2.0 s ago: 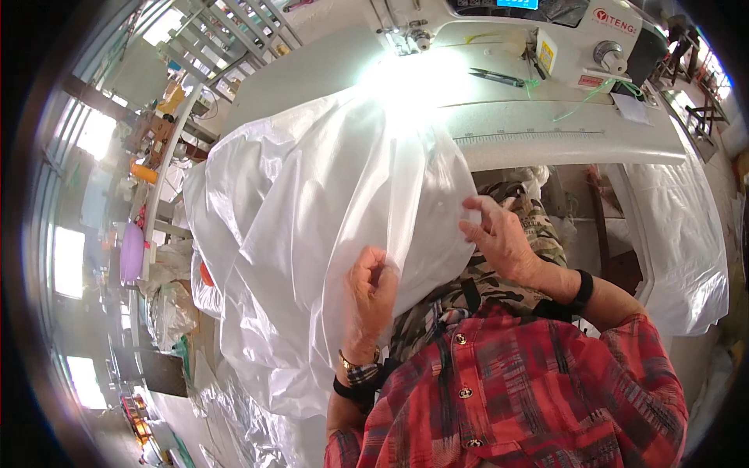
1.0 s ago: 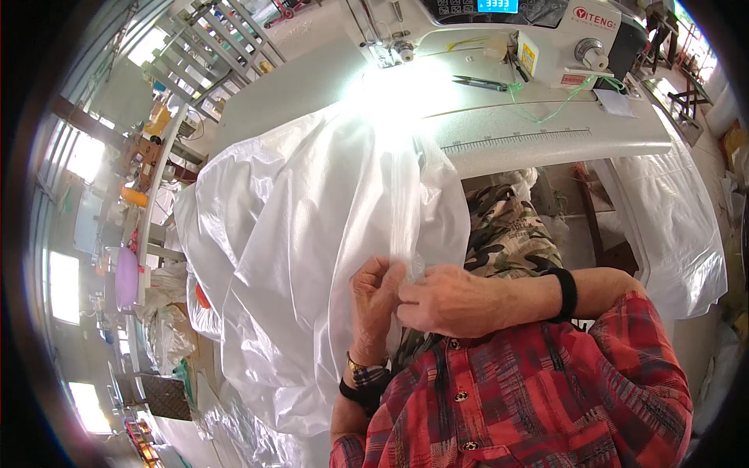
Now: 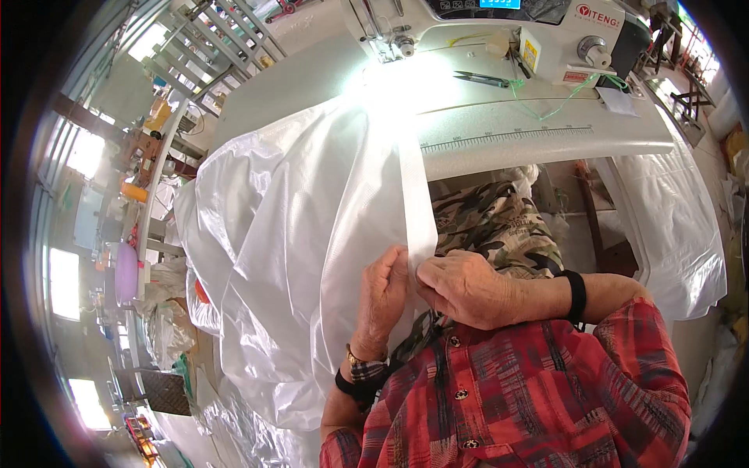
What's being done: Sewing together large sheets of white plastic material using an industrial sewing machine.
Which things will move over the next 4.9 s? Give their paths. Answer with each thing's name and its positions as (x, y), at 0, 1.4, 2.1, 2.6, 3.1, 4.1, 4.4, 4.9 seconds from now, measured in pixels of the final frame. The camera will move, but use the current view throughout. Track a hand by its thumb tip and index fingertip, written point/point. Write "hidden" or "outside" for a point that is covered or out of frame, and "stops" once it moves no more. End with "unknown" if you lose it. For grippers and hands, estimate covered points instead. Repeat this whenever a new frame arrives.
left hand: (411, 259)/(413, 261) (437, 257)/(430, 259) (457, 249)/(448, 250) (457, 249)/(449, 248) (458, 253)/(448, 252) (440, 225)/(434, 222) (432, 214)/(426, 213) (433, 181)/(426, 176)
right hand: (426, 292)/(431, 279) (410, 97)/(424, 95) (419, 90)/(423, 84) (419, 89)/(419, 84) (419, 117)/(427, 115) (416, 128)/(424, 124) (413, 127)/(415, 127) (408, 107)/(411, 100)

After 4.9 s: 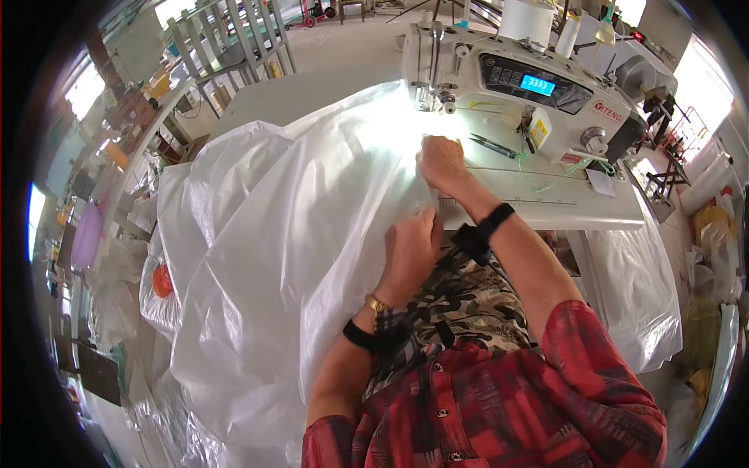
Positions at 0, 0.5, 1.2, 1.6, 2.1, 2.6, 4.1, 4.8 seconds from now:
large white plastic sheet: (293, 248) (292, 251) (281, 244) (286, 254) (282, 256) (280, 255) (330, 256) (332, 267)
left hand: (439, 229)/(432, 223) (359, 393)/(347, 378) (264, 352)/(255, 364) (349, 351)/(352, 339) (331, 304)/(309, 285) (319, 291)/(293, 276) (316, 365)/(326, 351) (397, 337)/(394, 327)
right hand: (422, 156)/(425, 149) (413, 281)/(412, 266) (404, 289)/(389, 274) (393, 280)/(380, 258) (385, 305)/(375, 301) (380, 289)/(364, 278) (409, 351)/(397, 354) (411, 383)/(415, 376)

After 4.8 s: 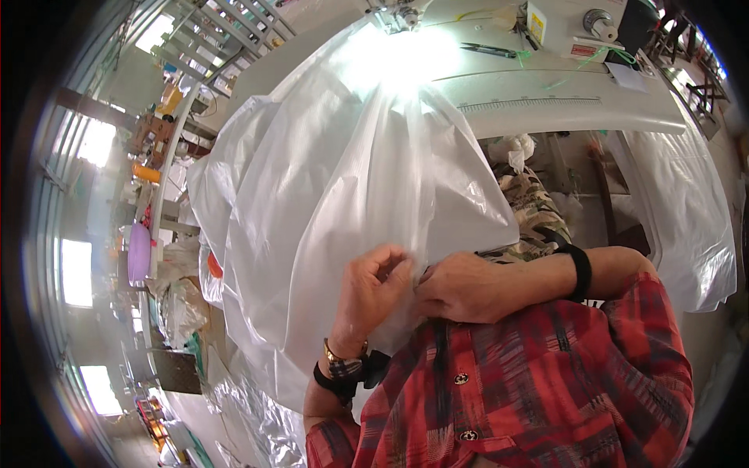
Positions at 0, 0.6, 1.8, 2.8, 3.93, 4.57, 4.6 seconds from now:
large white plastic sheet: (330, 205) (329, 225) (324, 214) (324, 203) (317, 219) (307, 190) (306, 192)
left hand: (408, 266)/(406, 257) (389, 261)/(388, 256) (414, 251)/(417, 254) (407, 256)/(408, 258) (429, 263)/(428, 266) (409, 265)/(406, 265) (417, 267)/(414, 266)
right hand: (425, 316)/(433, 309) (454, 341)/(451, 336) (435, 247)/(439, 236) (449, 217)/(452, 210) (455, 308)/(456, 298) (335, 252)/(328, 250) (344, 246)/(336, 245)

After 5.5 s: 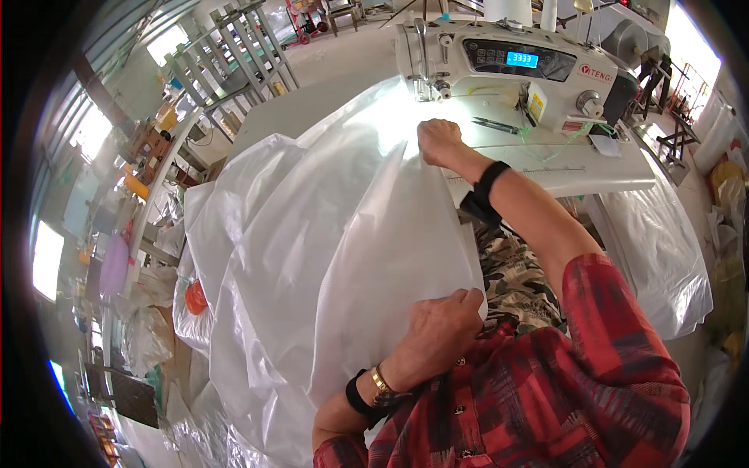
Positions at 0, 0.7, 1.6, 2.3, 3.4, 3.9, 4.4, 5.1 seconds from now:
large white plastic sheet: (322, 257) (318, 245) (316, 248) (311, 242) (334, 225) (337, 235) stops
left hand: (471, 311)/(468, 311) (466, 295)/(463, 292) (465, 246)/(460, 242) (452, 206)/(442, 203) (318, 353)/(305, 340) (435, 298)/(421, 288) (405, 306)/(396, 278) (423, 311)/(401, 270)
right hand: (434, 148)/(430, 146) (441, 182)/(439, 184) (444, 177)/(449, 175) (429, 155)/(431, 155) (476, 220)/(491, 216) (480, 262)/(473, 257) (480, 260)/(481, 241) (417, 292)/(394, 291)

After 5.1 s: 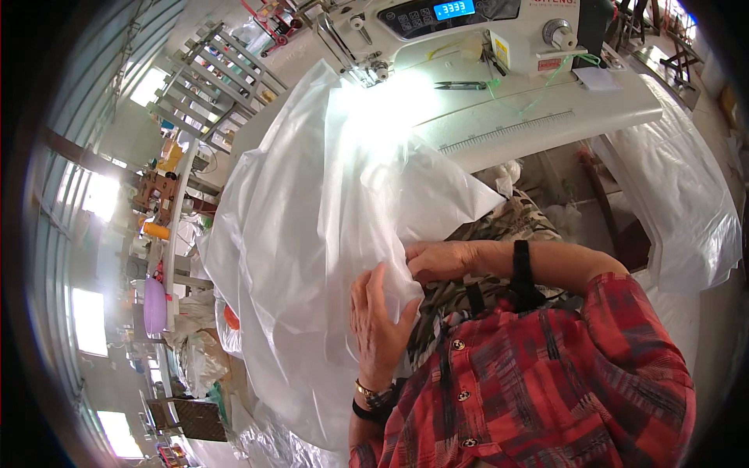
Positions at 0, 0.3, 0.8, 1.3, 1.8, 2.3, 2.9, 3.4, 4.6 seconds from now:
large white plastic sheet: (318, 240) (327, 244) (322, 246) (321, 248) (328, 248) (321, 248) (319, 254) (323, 258) (326, 259)
left hand: (413, 299)/(379, 265) (393, 334)/(357, 315) (382, 349)/(348, 349) (350, 367)/(352, 368) (331, 354)/(329, 357) (414, 300)/(399, 270) (380, 280)/(387, 274) (398, 285)/(399, 286) (376, 284)/(380, 289)
right hand: (407, 281)/(387, 281) (425, 308)/(402, 303) (424, 334)/(413, 336) (410, 308)/(402, 317) (433, 317)/(447, 315) (435, 365)/(431, 351) (420, 301)/(412, 286) (420, 296)/(421, 283) (426, 288)/(434, 292)

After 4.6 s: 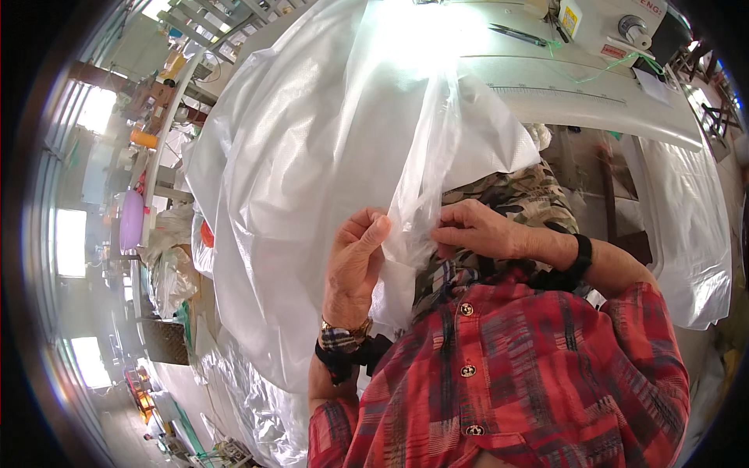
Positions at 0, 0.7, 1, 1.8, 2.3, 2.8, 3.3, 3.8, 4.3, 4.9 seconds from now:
large white plastic sheet: (328, 178) (321, 180) (321, 180) (319, 181) (325, 176) (320, 178) (318, 188) (312, 194) (313, 181) (310, 171)
left hand: (383, 218)/(385, 224) (389, 215)/(398, 212) (405, 218)/(406, 231) (416, 219)/(425, 216) (424, 215)/(427, 227) (401, 198)/(407, 206) (429, 207)/(423, 211) (445, 220)/(445, 224) (407, 226)/(404, 230) (448, 247)/(442, 246)
right hand: (435, 234)/(442, 241) (420, 270)/(398, 255) (427, 286)/(405, 267) (442, 248)/(437, 234) (447, 272)/(446, 260) (528, 178)/(532, 164) (502, 236)/(520, 228) (456, 291)/(465, 278) (456, 164)/(457, 166) (412, 186)/(405, 191)

